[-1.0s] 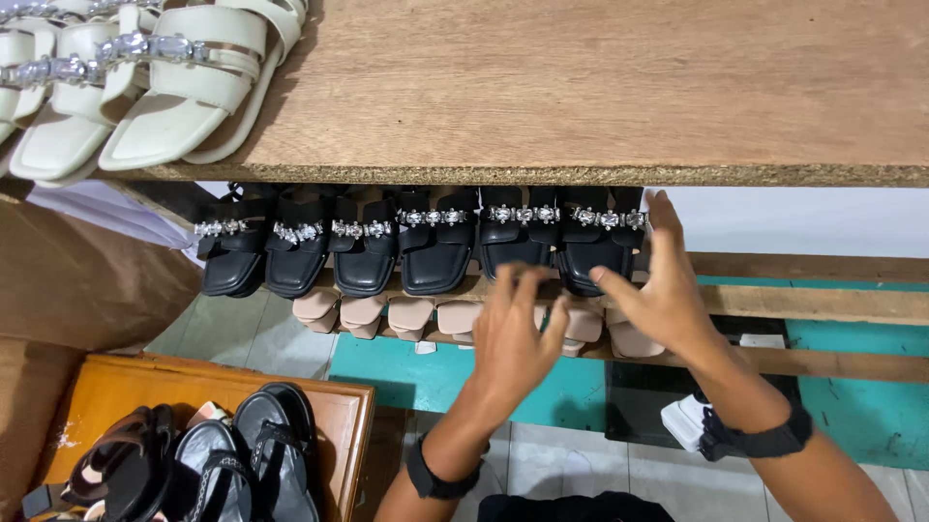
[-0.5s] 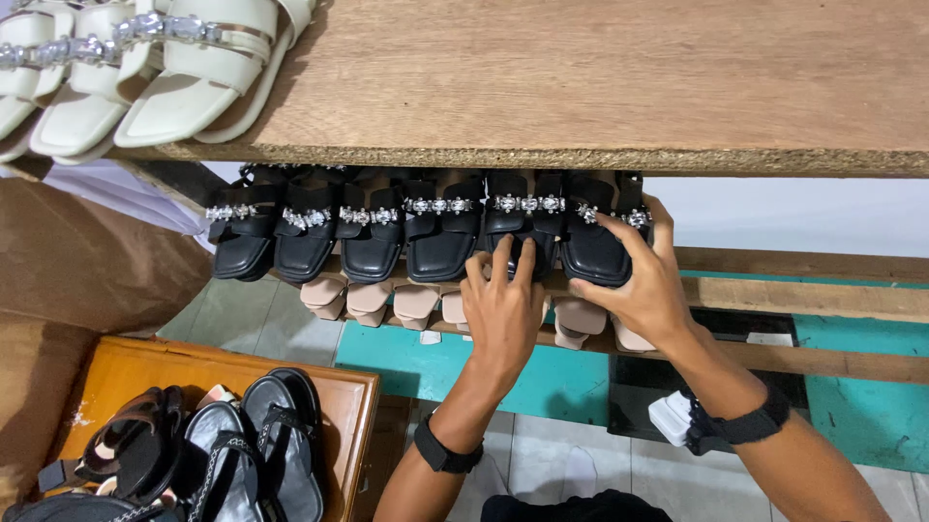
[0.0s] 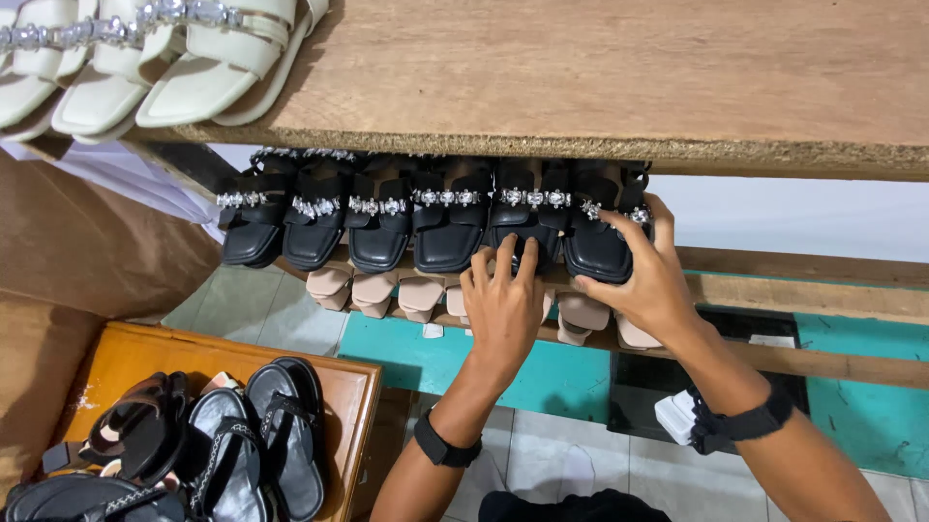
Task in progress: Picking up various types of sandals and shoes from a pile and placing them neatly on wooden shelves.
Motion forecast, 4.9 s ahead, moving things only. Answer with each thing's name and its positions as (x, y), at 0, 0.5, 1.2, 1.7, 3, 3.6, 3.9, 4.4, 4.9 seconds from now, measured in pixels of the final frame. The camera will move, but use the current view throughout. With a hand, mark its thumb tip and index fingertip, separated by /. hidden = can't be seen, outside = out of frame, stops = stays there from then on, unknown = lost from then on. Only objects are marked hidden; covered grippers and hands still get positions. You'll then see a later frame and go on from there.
left hand: (531, 278)/(529, 240) (492, 405)/(475, 364) outside outside outside outside outside outside outside
right hand: (578, 283)/(604, 212) (595, 364)/(638, 297) outside outside outside outside outside outside outside

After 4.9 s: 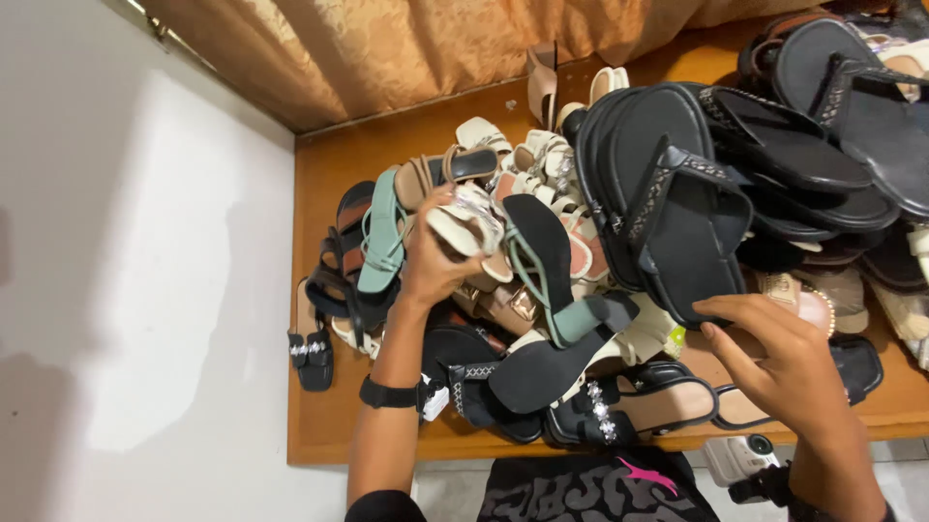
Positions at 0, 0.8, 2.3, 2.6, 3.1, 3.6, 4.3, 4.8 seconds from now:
cream slide sandal with rhinestone strap: (467, 229) (492, 312) (682, 335) (588, 372) (599, 409) (621, 437) (574, 344) (687, 341)
cream slide sandal with rhinestone strap: hidden (435, 241) (454, 242) (443, 284) (517, 310) (577, 356) (454, 307) (471, 311)
left hand: (481, 255)/(450, 198) (539, 392)/(481, 349) (438, 254)/(441, 239) (434, 302)/(435, 273) (524, 335)/(500, 307) (522, 335)/(524, 288) (364, 298)/(383, 266) (370, 301)/(387, 267)
right hand: (707, 327)/(704, 302) (574, 316)/(543, 293) (707, 341)/(700, 290) (616, 362)/(609, 316) (639, 362)/(621, 340) (642, 383)/(634, 354) (662, 344)/(644, 327) (811, 359)/(789, 315)

